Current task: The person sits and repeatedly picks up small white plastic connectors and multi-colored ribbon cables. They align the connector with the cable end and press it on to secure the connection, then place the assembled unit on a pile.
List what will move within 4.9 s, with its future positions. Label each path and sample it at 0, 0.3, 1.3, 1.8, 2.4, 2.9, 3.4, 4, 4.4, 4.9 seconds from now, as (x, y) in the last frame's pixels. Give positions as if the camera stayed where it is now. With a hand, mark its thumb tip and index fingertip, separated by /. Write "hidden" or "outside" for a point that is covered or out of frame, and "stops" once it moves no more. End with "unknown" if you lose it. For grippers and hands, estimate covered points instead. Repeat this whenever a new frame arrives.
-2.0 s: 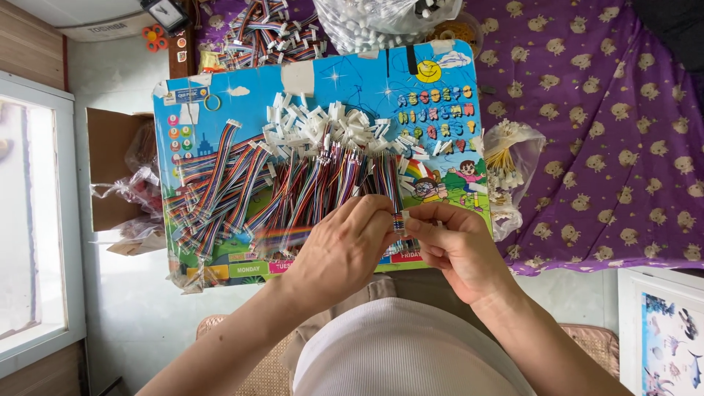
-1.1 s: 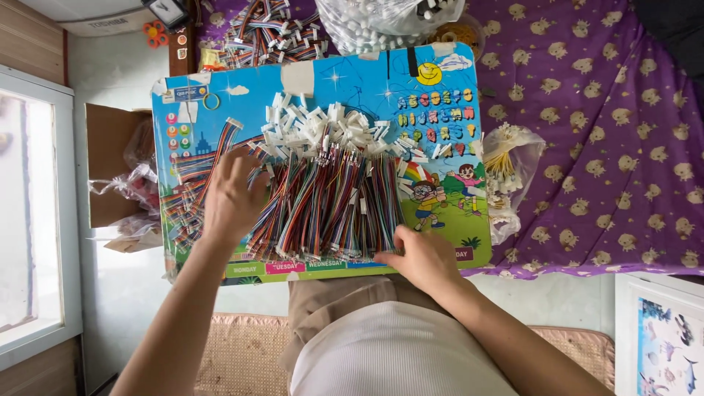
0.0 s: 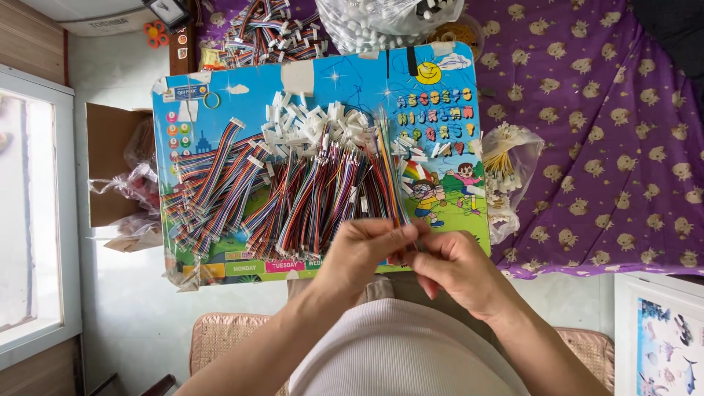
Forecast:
multicolored ribbon cable: (393, 187) (383, 196) (358, 258) (367, 258) (355, 259) (355, 266) (346, 263) (342, 257) stops
small white plastic connector: hidden hidden hidden hidden (435, 219) (428, 226) (422, 233) (416, 235) (414, 241) (412, 240)
left hand: (419, 226)/(421, 240) (390, 188)/(406, 190) (420, 218)/(418, 226) (420, 223)/(423, 230) (400, 224)/(408, 231) (407, 247)/(412, 253) (403, 256)/(407, 258) (403, 249)/(406, 250) (399, 256)/(401, 257) (395, 253)/(397, 256)
right hand: (403, 260)/(411, 280) (404, 262)/(407, 289) (426, 190)/(409, 199) (424, 195)/(408, 194) (440, 221)/(426, 197) (418, 232)/(404, 214) (430, 239)/(416, 225) (425, 238)/(412, 222) (422, 245)/(410, 229) (413, 243)/(407, 234)

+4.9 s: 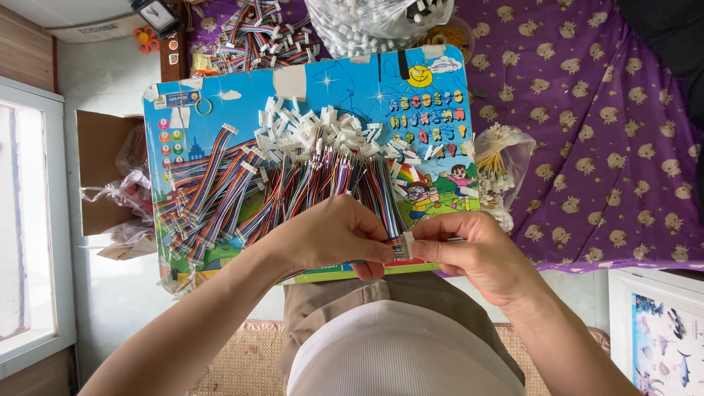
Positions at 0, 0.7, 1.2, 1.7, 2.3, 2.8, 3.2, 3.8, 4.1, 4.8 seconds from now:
multicolored ribbon cable: (336, 262) (334, 248) (329, 251) (324, 258) (318, 250) (329, 236) (335, 226) (261, 214) (212, 178) (211, 179)
small white plastic connector: (408, 244) (400, 233) (401, 239) (398, 252) (395, 239) (406, 232) (410, 230) (321, 179) (236, 136) (235, 137)
left hand: (392, 258)/(394, 261) (390, 246)/(390, 263) (387, 240)/(385, 257) (381, 249)/(379, 267) (383, 240)/(375, 249) (390, 239)/(382, 230) (394, 232)/(382, 236) (307, 188)/(313, 199) (269, 169)/(261, 158) (381, 247)/(370, 259)
right hand: (410, 247)/(403, 238) (398, 243)/(395, 231) (396, 246)/(393, 238) (393, 252)/(388, 244) (401, 237)/(397, 227) (408, 232)/(400, 222) (410, 232)/(402, 225) (393, 245)/(395, 242) (386, 256)/(396, 251) (389, 256)/(392, 265)

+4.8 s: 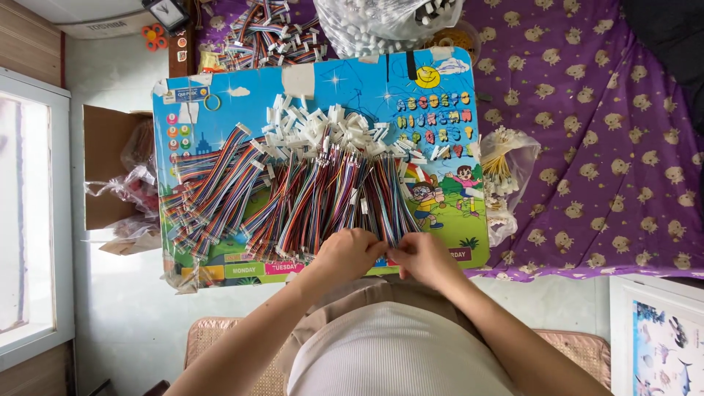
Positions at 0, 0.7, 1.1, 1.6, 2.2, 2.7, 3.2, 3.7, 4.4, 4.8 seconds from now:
multicolored ribbon cable: (393, 204) (397, 196) (382, 224) (378, 258) (376, 255) (371, 248) (360, 268) (349, 269) (346, 262) (347, 262)
small white plastic connector: hidden hidden hidden hidden hidden hidden (425, 213) (420, 230) (424, 233) (424, 236)
left hand: (385, 244)/(373, 255) (409, 210)/(420, 213) (376, 161)/(393, 157) (428, 218)/(422, 234) (425, 209)/(424, 224) (413, 206)/(421, 211) (412, 253)/(415, 257) (414, 262)/(419, 263) (410, 258)/(413, 257) (411, 260)/(412, 260)
right hand: (393, 253)/(395, 262) (408, 258)/(421, 275) (402, 288)/(394, 296) (436, 185)/(427, 220) (430, 179)/(417, 196) (456, 178)/(430, 172) (422, 222)/(408, 193) (434, 236)/(416, 225) (432, 240)/(417, 229) (433, 242)/(417, 231)

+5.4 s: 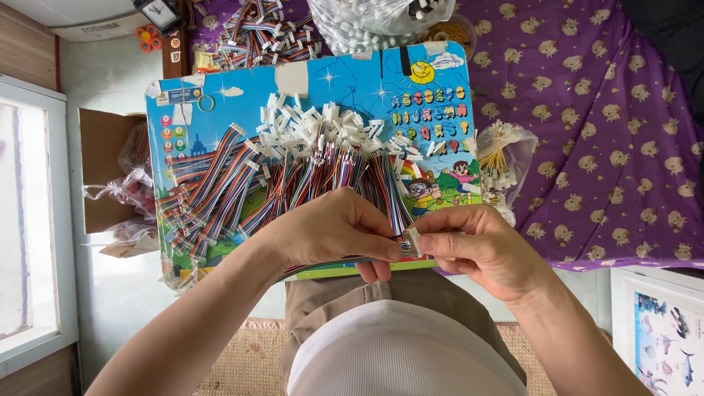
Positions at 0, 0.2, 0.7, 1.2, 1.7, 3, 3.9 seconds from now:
multicolored ribbon cable: (341, 261) (339, 260) (337, 259) (335, 250) (333, 238) (325, 236) (231, 185)
small white plastic connector: (414, 239) (411, 240) (413, 243) (410, 236) (413, 227) (400, 221) hidden
left hand: (400, 259)/(402, 257) (399, 261)/(402, 259) (401, 260)/(402, 260) (400, 251)/(400, 259) (397, 230)/(396, 246) (388, 229)/(373, 247) (368, 212)/(372, 213)
right hand: (420, 244)/(405, 233) (417, 247)/(406, 235) (413, 249)/(405, 242) (411, 248)/(405, 239) (419, 236)/(411, 228) (403, 229)/(397, 220) (420, 233)/(417, 248)

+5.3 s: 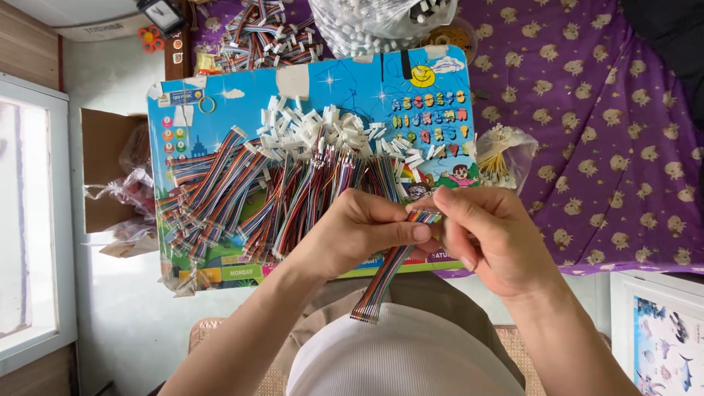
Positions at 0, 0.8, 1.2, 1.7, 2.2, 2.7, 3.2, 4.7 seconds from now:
multicolored ribbon cable: (391, 262) (375, 247) (365, 248) (362, 271) (356, 283) (344, 272) (338, 273) (329, 252)
small white plastic connector: hidden hidden hidden (411, 229) (404, 241) (416, 244) (411, 248) (404, 242)
left hand: (434, 235)/(416, 255) (419, 208)/(422, 223) (407, 212)/(413, 221) (411, 256)/(412, 262) (411, 275)/(414, 276) (401, 270)/(402, 268) (401, 270)/(400, 270) (388, 248)/(394, 262)
right hand: (438, 193)/(412, 208) (440, 178)/(420, 222) (442, 212)/(423, 195) (421, 233)/(404, 212) (411, 248)/(401, 232) (429, 252)/(413, 245) (421, 254)/(406, 243) (399, 244)/(397, 240)

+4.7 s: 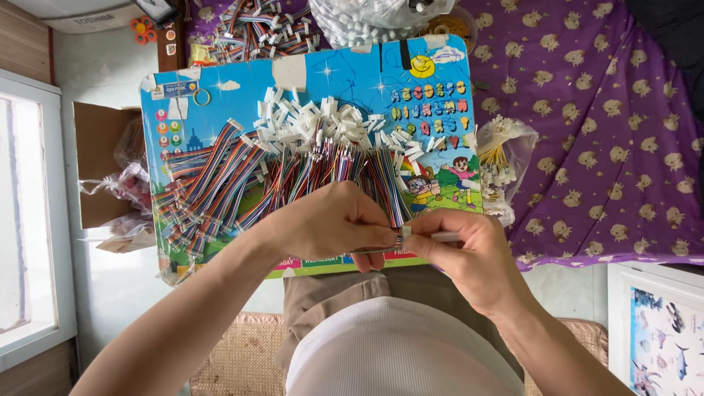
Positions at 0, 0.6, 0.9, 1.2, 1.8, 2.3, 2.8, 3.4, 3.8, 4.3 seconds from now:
multicolored ribbon cable: (330, 244) (325, 233) (321, 235) (324, 225) (328, 223) (325, 225) (331, 222) (341, 233) (335, 236) (335, 233)
small white plastic connector: (406, 233) (402, 229) (402, 231) (403, 219) (407, 220) (402, 219) (411, 214) stops
left hand: (391, 239)/(397, 254) (389, 235)/(383, 253) (391, 237)/(386, 260) (386, 225)/(372, 237) (383, 228)/(374, 240) (391, 232)/(375, 239) (397, 230)/(397, 203) (388, 224)/(380, 230) (404, 228)/(390, 228) (406, 223)/(398, 224)
right hand: (401, 236)/(399, 232) (401, 242)/(400, 232) (400, 239)/(398, 229) (406, 230)/(402, 217) (410, 229)/(404, 219) (405, 228)/(399, 217) (413, 220)/(404, 210) (419, 224)/(409, 215) stops

